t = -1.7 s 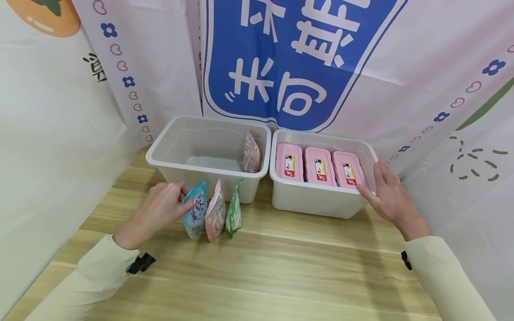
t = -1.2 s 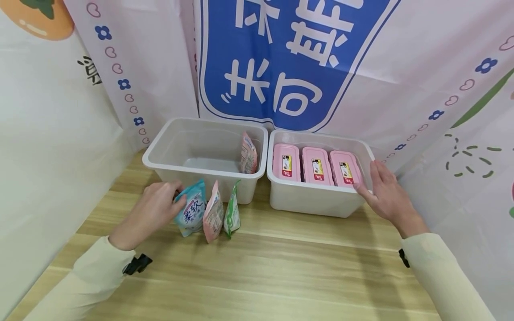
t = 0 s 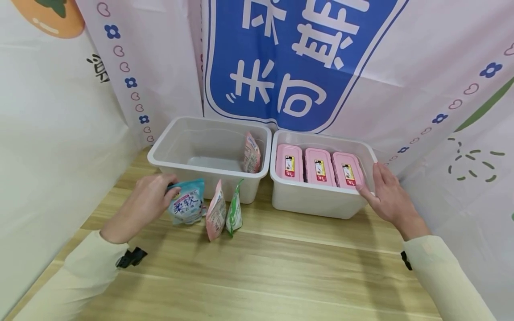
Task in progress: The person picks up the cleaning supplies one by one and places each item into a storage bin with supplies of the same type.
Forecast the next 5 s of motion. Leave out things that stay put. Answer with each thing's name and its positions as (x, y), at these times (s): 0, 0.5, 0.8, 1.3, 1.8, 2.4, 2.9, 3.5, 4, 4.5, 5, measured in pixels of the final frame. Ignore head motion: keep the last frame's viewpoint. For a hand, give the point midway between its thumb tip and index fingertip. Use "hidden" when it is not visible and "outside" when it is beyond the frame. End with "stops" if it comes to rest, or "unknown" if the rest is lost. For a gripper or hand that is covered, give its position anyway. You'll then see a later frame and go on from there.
blue detergent pouch: (186, 202) (185, 199) (182, 196) (175, 187) (168, 174) (162, 151) (166, 132) (184, 128) (187, 142) (188, 149) (190, 154)
left hand: (173, 190) (170, 184) (168, 180) (162, 171) (152, 157) (144, 128) (147, 107) (169, 108) (176, 125) (177, 136) (178, 143)

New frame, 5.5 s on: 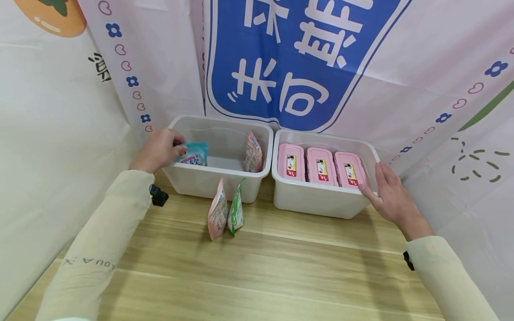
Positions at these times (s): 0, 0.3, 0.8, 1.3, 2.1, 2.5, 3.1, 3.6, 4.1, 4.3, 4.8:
left hand: (181, 148) (181, 149) (181, 151) (181, 152) (181, 153) (181, 147) (181, 145) (186, 154) (191, 167) (194, 173) (200, 186)

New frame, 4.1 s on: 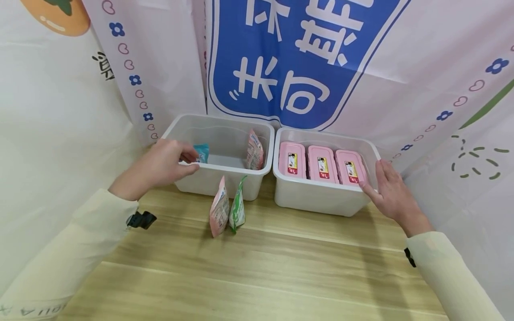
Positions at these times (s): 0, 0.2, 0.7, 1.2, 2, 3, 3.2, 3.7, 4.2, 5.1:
pink detergent pouch: (219, 209) (219, 209) (219, 209) (219, 209) (220, 209) (218, 209) (218, 208) (215, 206) (214, 203) (209, 194)
left hand: (193, 164) (196, 170) (202, 184) (208, 198) (213, 204) (206, 202) (206, 200) (203, 194) (201, 190) (194, 179)

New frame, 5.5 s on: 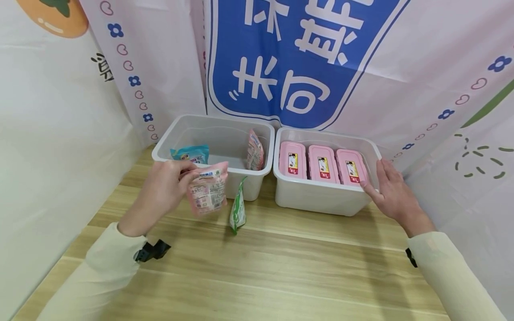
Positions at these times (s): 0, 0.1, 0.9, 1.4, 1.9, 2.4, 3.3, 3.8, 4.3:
pink detergent pouch: (207, 189) (207, 186) (204, 169) (203, 154) (202, 130) (203, 111) (208, 107) (202, 115) (202, 125)
left hand: (192, 173) (191, 170) (186, 150) (183, 132) (183, 105) (184, 86) (190, 82) (186, 92) (187, 106)

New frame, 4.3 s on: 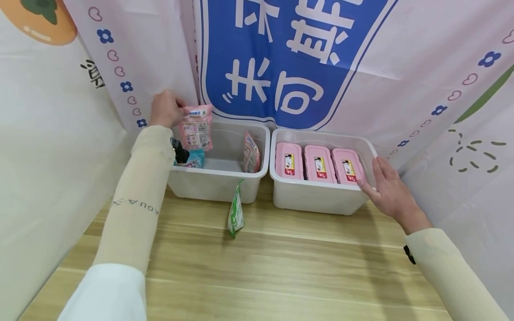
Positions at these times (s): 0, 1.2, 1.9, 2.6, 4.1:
pink detergent pouch: (196, 128) (197, 142) (200, 143) (198, 143) (193, 144)
left hand: (180, 109) (185, 130) (189, 134) (184, 134) (184, 137)

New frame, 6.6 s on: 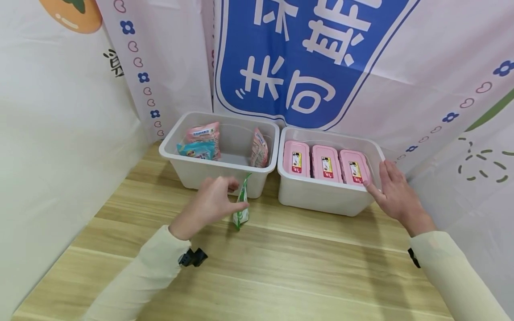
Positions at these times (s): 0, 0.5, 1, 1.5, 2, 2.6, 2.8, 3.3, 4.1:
green and white detergent pouch: (242, 205) (242, 202) (244, 197) (242, 199) (241, 201) (233, 198) (232, 195) (233, 187) (230, 170)
left hand: (237, 197) (240, 197) (238, 195) (230, 190) (228, 186) (221, 180) (221, 176) (220, 167) (216, 147)

